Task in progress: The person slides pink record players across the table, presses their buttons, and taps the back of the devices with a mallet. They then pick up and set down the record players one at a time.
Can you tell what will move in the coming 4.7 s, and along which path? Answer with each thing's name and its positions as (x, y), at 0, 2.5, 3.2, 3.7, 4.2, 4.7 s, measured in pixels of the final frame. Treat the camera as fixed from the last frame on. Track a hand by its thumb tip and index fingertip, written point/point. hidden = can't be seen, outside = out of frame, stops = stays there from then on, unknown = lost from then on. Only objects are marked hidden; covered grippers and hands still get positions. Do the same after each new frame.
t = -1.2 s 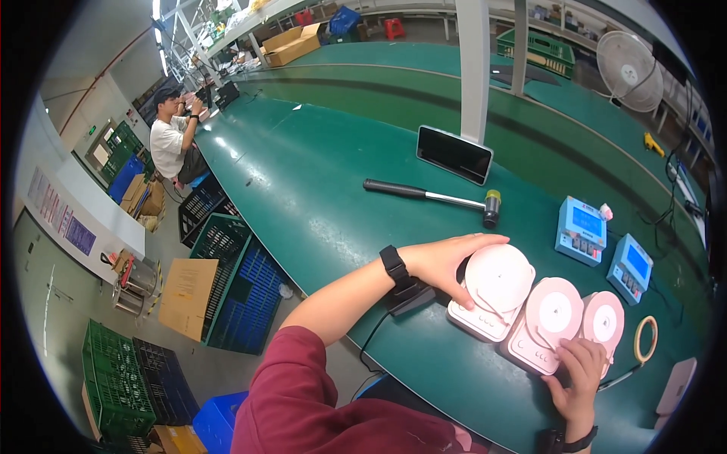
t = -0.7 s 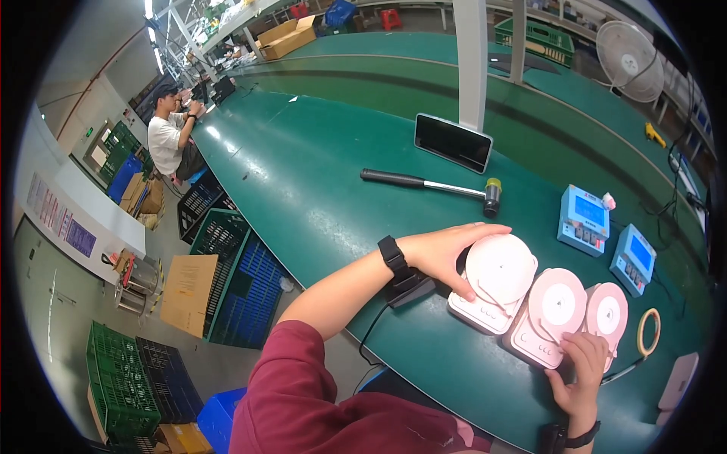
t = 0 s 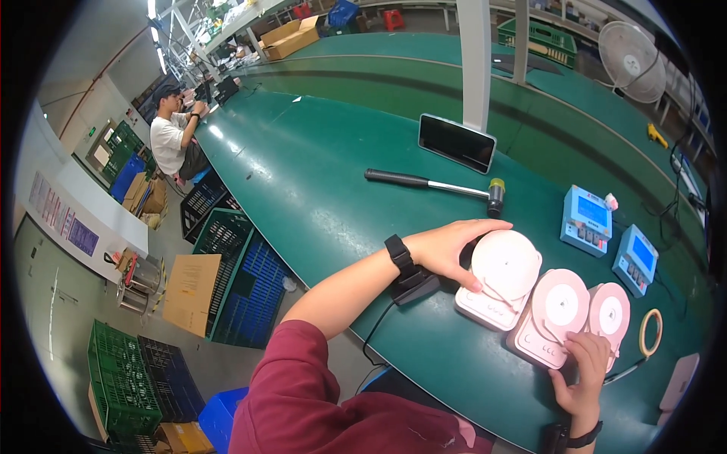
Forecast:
pink record player: (499, 279) (504, 257) stops
left hand: (477, 289)/(510, 220) (493, 241)/(498, 204) unknown
right hand: (555, 373)/(571, 349) (554, 376)/(569, 348) (555, 376)/(569, 348) (550, 374)/(568, 344) (586, 336)/(620, 310) (588, 337)/(613, 315)

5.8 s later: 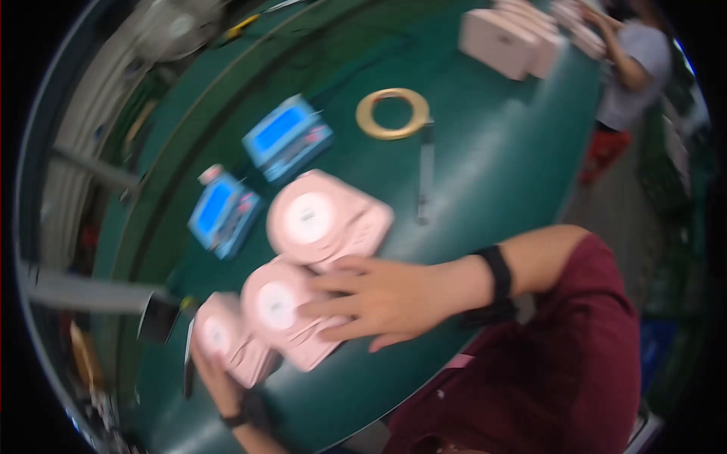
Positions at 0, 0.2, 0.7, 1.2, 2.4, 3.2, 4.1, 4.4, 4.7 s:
left hand: (217, 348)/(200, 326) (218, 356)/(204, 329) (226, 343)/(202, 320) (234, 329)/(208, 306) (234, 334)/(209, 311) unknown
right hand: (379, 346)/(330, 337) (382, 344)/(330, 338) (394, 318)/(351, 313) (383, 331)/(341, 330) (348, 342)/(335, 339) (349, 342)/(337, 340) (347, 352)/(334, 349) unknown

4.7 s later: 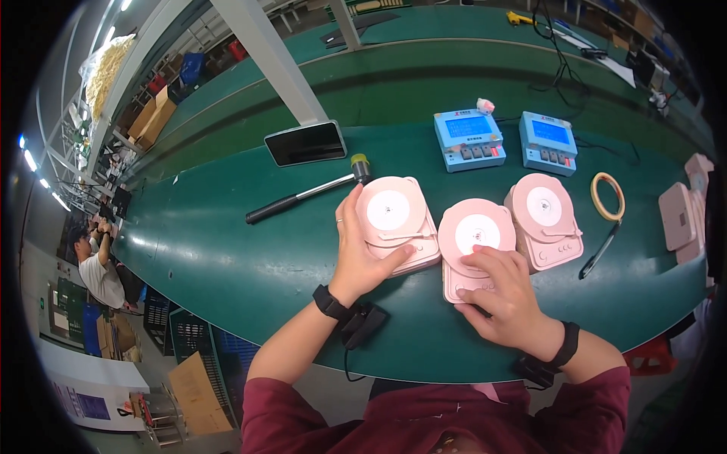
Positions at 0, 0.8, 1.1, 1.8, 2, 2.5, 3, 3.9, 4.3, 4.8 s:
pink record player: (477, 249) (477, 249) (477, 249) (539, 268) (629, 212) (669, 224) stops
left hand: (405, 248)/(355, 186) (392, 254)/(348, 178) (385, 259)/(354, 176) (381, 257)/(355, 180) unknown
right hand: (464, 309)/(467, 298) (466, 310)/(465, 292) (466, 306)/(458, 279) (562, 322)/(569, 268) (639, 274)/(654, 231) (678, 246)/(684, 234) (659, 231)/(665, 209) (575, 258)/(559, 193) (568, 258)/(556, 199) (563, 257)/(550, 207)

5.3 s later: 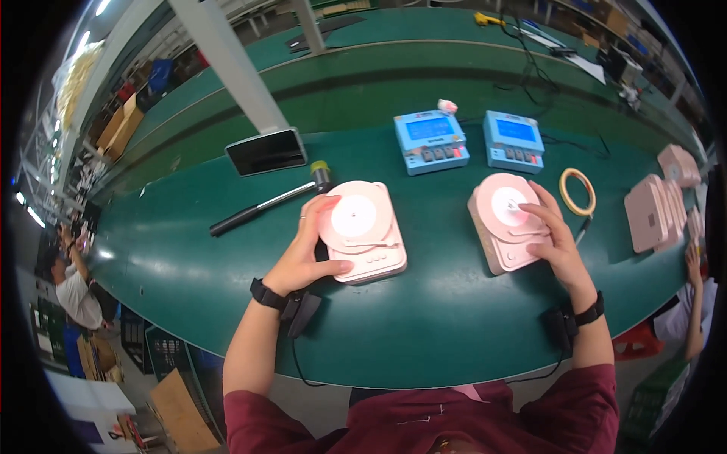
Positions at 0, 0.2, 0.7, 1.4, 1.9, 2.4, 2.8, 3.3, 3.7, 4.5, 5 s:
pink record player: (362, 230) (362, 230) (362, 230) (362, 230) (362, 230) (362, 230) (362, 230) (356, 231) (353, 247) (404, 260) (435, 255)
pink record player: (509, 221) (509, 221) (509, 221) (509, 221) (509, 221) (509, 221) (509, 221) (500, 219) (499, 228) (474, 227) (480, 217)
right hand: (532, 252)/(519, 210) (528, 266)/(518, 244) (508, 279)/(512, 260) (509, 281)/(512, 263) (509, 279)/(511, 262) (508, 280)/(510, 263) (509, 280)/(511, 263) (509, 276)/(510, 256) (519, 280)/(525, 248) (527, 253)/(509, 220) (491, 302)/(518, 213)

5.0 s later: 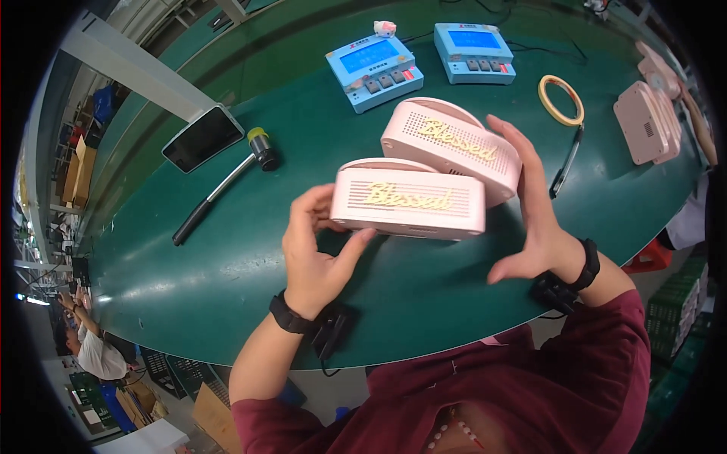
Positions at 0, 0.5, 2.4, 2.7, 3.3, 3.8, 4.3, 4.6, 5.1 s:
pink record player: (408, 201) (452, 205) (441, 215) (445, 214) (445, 214) (446, 214) (447, 213) (446, 213) (442, 217)
mallet with yellow and black head: (222, 190) (222, 190) (265, 267) (350, 324) (200, 375) (213, 345) (287, 334) (290, 295) (257, 301)
left hand: (370, 235)/(328, 180) (216, 242)/(194, 221) (286, 376)/(287, 366) (327, 408)/(318, 401) (272, 450)/(265, 436) (301, 413)/(301, 412) (312, 400)/(303, 398) (301, 406)/(299, 396) (300, 406)/(291, 395)
right hand: (488, 250)/(501, 132) (480, 237)/(485, 146) (463, 247)/(495, 123) (466, 245)/(499, 119) unknown

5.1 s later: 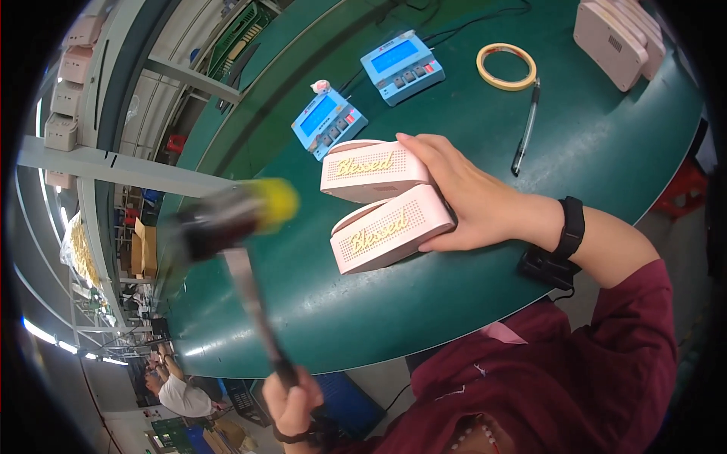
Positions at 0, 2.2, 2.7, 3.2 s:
pink record player: (391, 229) hidden (613, 28) (624, 31)
pink record player: (374, 169) hidden (638, 18) hidden
mallet with yellow and black head: (254, 306) (300, 272) stops
left hand: (302, 385)/(304, 381) (284, 216)/(285, 220) (286, 229)/(284, 229) (291, 225)/(290, 225)

